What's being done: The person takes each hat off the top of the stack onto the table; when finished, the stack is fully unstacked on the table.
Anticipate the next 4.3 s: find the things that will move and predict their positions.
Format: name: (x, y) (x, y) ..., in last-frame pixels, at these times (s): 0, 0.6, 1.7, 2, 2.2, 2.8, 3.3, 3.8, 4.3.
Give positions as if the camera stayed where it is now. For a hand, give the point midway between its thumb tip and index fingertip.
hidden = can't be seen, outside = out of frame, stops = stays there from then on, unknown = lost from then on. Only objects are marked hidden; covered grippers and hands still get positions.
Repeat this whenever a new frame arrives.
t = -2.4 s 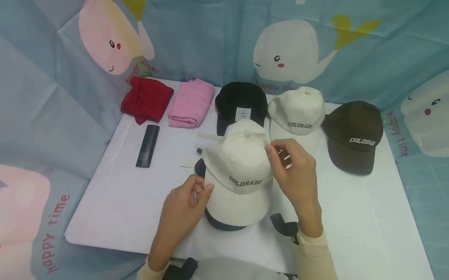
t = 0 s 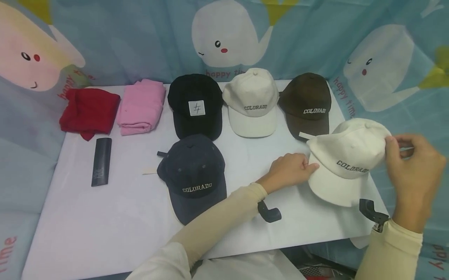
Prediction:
off-white Colorado cap: (346, 159) (349, 164) (345, 173) (341, 172) (332, 180) stops
left hand: (308, 170) (316, 178) (315, 192) (310, 192) (301, 193) (191, 205) (160, 207) (164, 208) (166, 210)
right hand: (396, 138) (389, 142) (383, 149) (371, 134) (343, 126) (241, 146) (211, 159) stops

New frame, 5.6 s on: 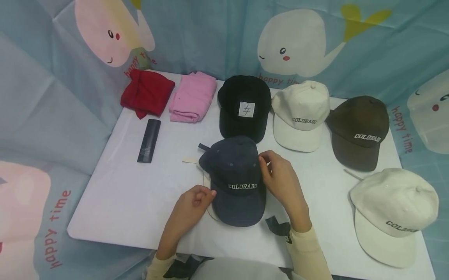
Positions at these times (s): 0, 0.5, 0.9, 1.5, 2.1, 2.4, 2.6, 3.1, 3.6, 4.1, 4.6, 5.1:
navy Colorado cap: (236, 179) (232, 181) (232, 180) (230, 178) (235, 174) (243, 171) (255, 170) (289, 172) (312, 178) (325, 187) (336, 193) (339, 194)
left hand: (209, 195) (207, 194) (205, 192) (201, 189) (205, 187) (213, 185) (222, 183) (251, 184) (270, 186) (282, 187) (292, 195) (297, 195)
right hand: (255, 159) (256, 164) (261, 164) (263, 159) (270, 155) (281, 154) (293, 154) (331, 159) (355, 169) (366, 182) (375, 188) (376, 190)

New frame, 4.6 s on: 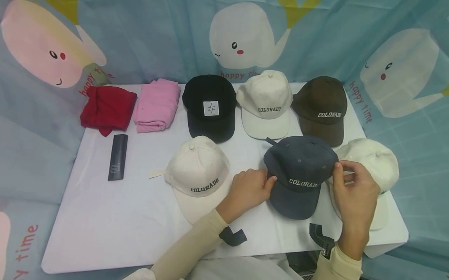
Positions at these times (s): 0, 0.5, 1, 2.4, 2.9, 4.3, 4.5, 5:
navy Colorado cap: (299, 175) (304, 175) (300, 177) (284, 180) stops
left hand: (265, 185) (270, 184) (269, 192) (256, 191) (176, 200) (172, 198) (174, 200) (174, 195)
right hand: (338, 164) (340, 165) (334, 166) (305, 152) (251, 148) (215, 152) (216, 153) (223, 152)

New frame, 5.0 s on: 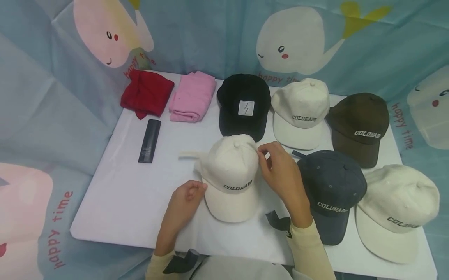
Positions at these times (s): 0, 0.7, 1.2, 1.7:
cream Colorado cap: (231, 177) (252, 176) (259, 181) hidden
left hand: (201, 188) (218, 178) (226, 183) unknown
right hand: (256, 154) (287, 159) (295, 165) unknown

